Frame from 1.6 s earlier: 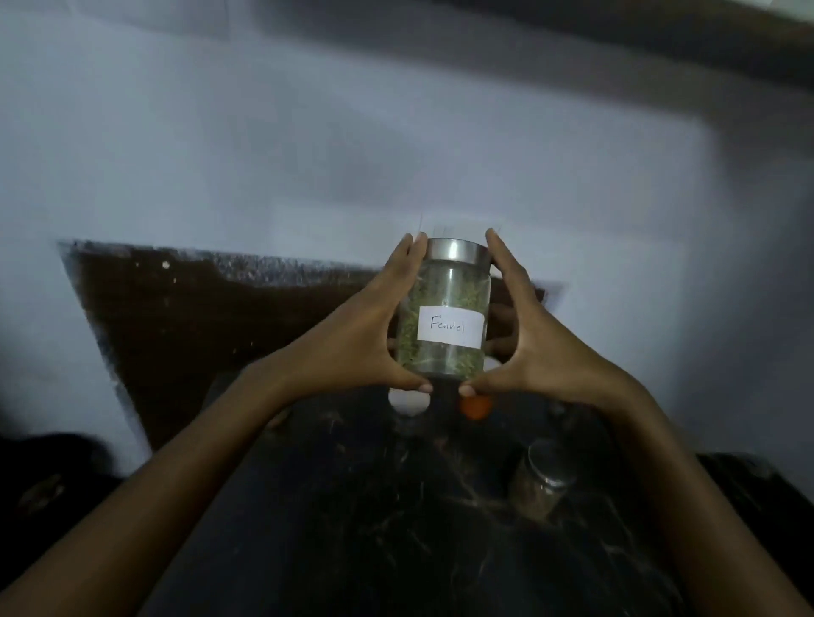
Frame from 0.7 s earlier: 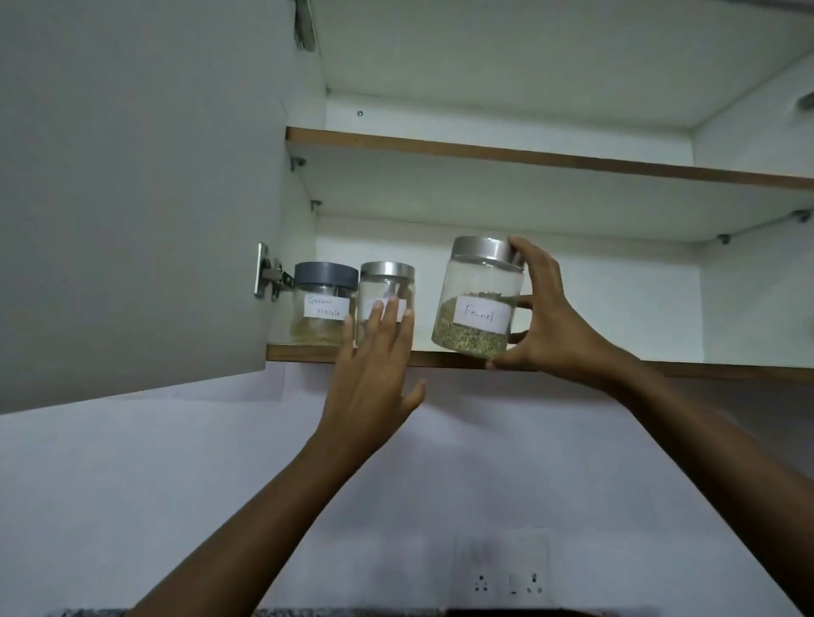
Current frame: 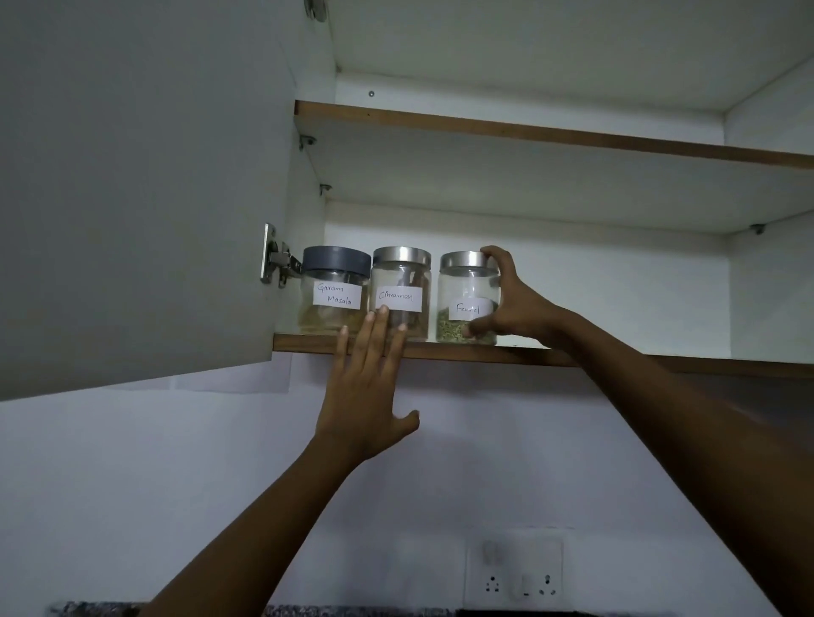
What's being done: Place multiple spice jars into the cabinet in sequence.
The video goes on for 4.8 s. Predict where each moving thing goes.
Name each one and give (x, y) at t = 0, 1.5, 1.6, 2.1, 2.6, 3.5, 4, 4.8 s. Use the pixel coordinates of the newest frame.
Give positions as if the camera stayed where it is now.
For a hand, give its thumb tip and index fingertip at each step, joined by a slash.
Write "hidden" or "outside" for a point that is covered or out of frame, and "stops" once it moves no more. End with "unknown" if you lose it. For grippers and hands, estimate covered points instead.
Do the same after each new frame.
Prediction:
left hand: (418, 413)/(396, 326) outside outside unknown
right hand: (469, 333)/(478, 254) outside outside unknown

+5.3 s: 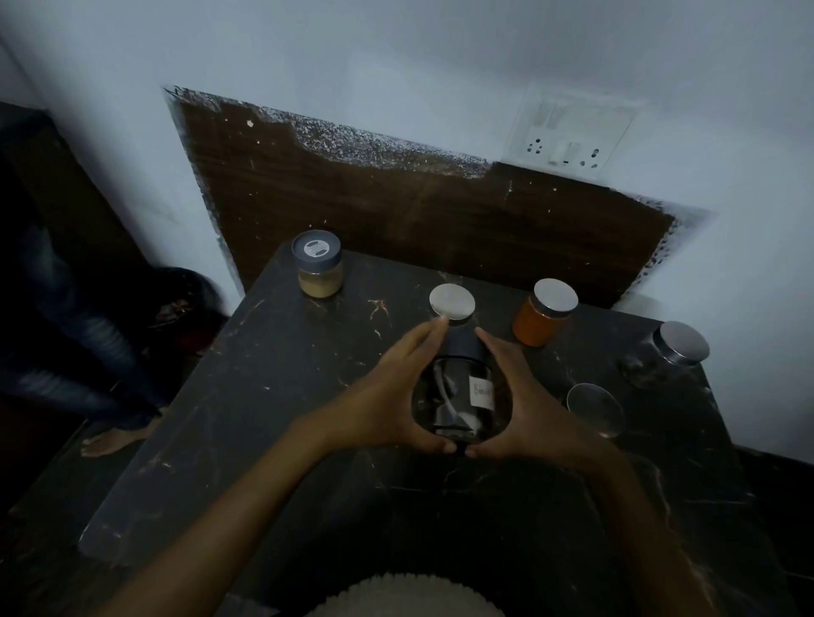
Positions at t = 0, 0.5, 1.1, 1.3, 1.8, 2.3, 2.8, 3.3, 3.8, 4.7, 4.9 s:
black pepper jar with grey lid: (460, 384) (466, 371) (543, 135) outside hidden hidden outside hidden hidden hidden hidden
cinnamon jar with silver lid: (589, 413) (589, 413) (589, 413) (589, 413) (589, 413) (589, 413) (589, 413) (589, 413) (589, 413) (589, 421) (580, 432)
left hand: (454, 446)/(449, 312) (444, 429)/(443, 298) (491, 245)/(513, 44) (524, 113)/outside unknown
right hand: (464, 456)/(474, 328) (470, 442)/(483, 308) (519, 260)/(590, 43) (566, 127)/outside unknown

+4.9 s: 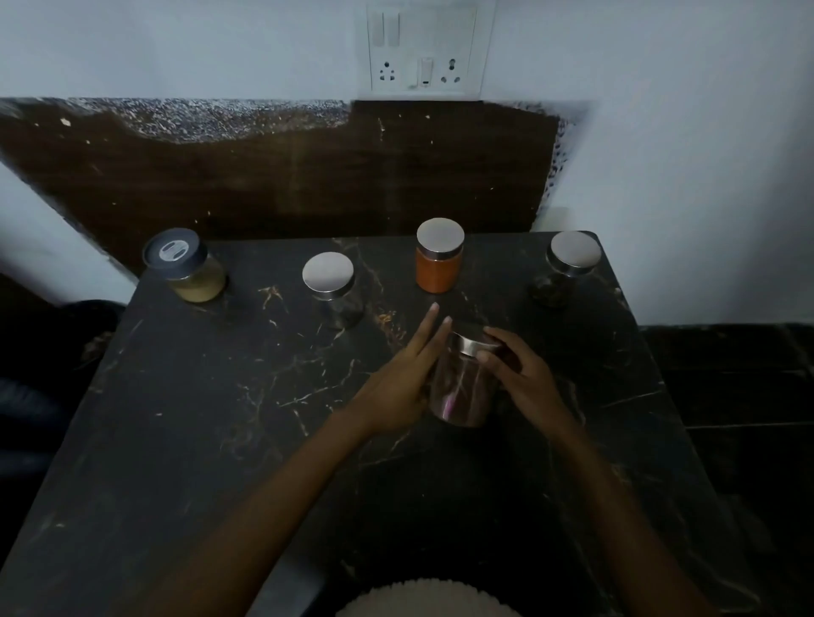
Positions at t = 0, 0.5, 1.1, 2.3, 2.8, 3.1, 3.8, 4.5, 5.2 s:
cinnamon jar with silver lid: (464, 378) (399, 400) (339, 390) (324, 388) (328, 389) (327, 390) (326, 387) (324, 293) hidden
left hand: (438, 389)/(450, 311) (391, 449)/(386, 336) (346, 442)/(339, 322) (339, 447)/(333, 319) (341, 450)/(345, 323) (334, 463)/(327, 317) (346, 461)/(332, 312) (348, 378)/(326, 190) unknown
right hand: (476, 351)/(482, 325) (423, 349)/(416, 347) (349, 464)/(366, 319) (348, 456)/(366, 309) (340, 457)/(356, 316) (354, 460)/(359, 317) (348, 456)/(358, 310) (365, 383)/(380, 191) unknown

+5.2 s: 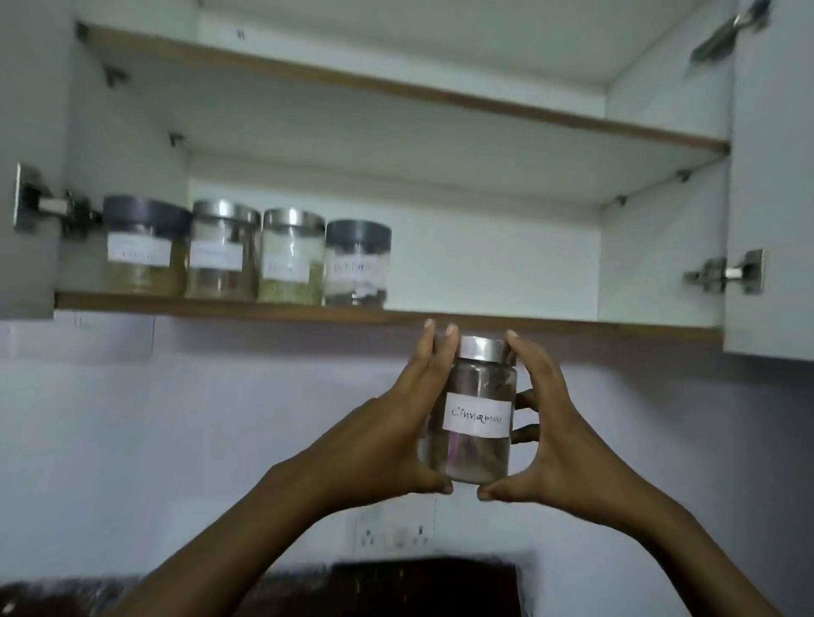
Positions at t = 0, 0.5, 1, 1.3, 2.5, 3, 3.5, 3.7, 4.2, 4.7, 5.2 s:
cinnamon jar with silver lid: (476, 411) (444, 256) (430, 266) (419, 264) hidden hidden hidden hidden hidden hidden hidden
left hand: (459, 484)/(446, 323) (380, 366)/(368, 269) (376, 366)/(373, 275) (376, 359)/(380, 274) outside outside outside outside outside outside outside
right hand: (475, 497)/(502, 336) (440, 321)/(470, 199) (427, 298)/(451, 217) (412, 298)/(442, 219) outside outside outside outside outside outside outside

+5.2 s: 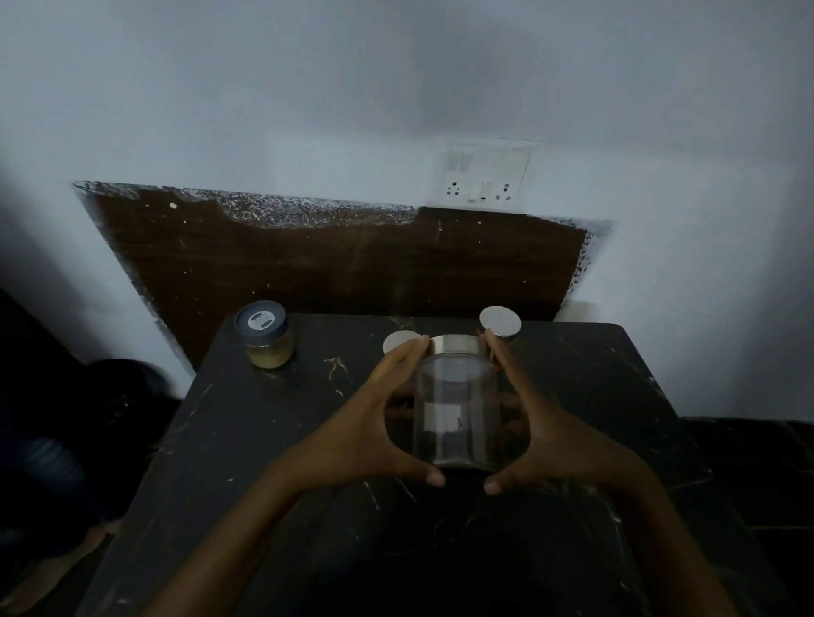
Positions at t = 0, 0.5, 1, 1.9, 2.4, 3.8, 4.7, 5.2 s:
clear cloves jar with silver lid: (457, 405) (451, 411) (469, 417) (477, 408) (478, 416) (500, 373) outside outside
left hand: (436, 475)/(430, 336) (455, 476)/(446, 341) (474, 495)/(445, 343) (469, 480)/(450, 342) (479, 495)/(453, 342) (480, 442)/(451, 302) outside outside
right hand: (484, 487)/(494, 337) (464, 483)/(467, 338) (484, 490)/(474, 342) (503, 489)/(500, 333) (492, 490)/(488, 337) (517, 454)/(531, 294) unknown

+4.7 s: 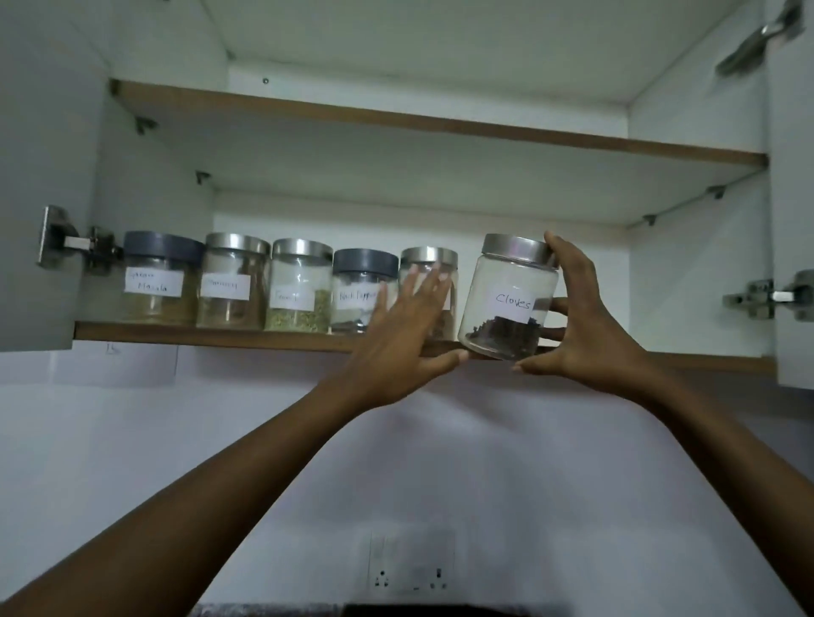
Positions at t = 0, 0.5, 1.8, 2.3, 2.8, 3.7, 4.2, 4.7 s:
clear cloves jar with silver lid: (509, 298) (503, 297) (484, 301) hidden hidden hidden hidden hidden
left hand: (470, 349)/(448, 264) (427, 373)/(421, 298) (401, 417)/(416, 388) outside outside outside outside unknown
right hand: (509, 371)/(538, 237) (517, 350)/(514, 245) (492, 416)/(515, 344) outside outside outside outside unknown

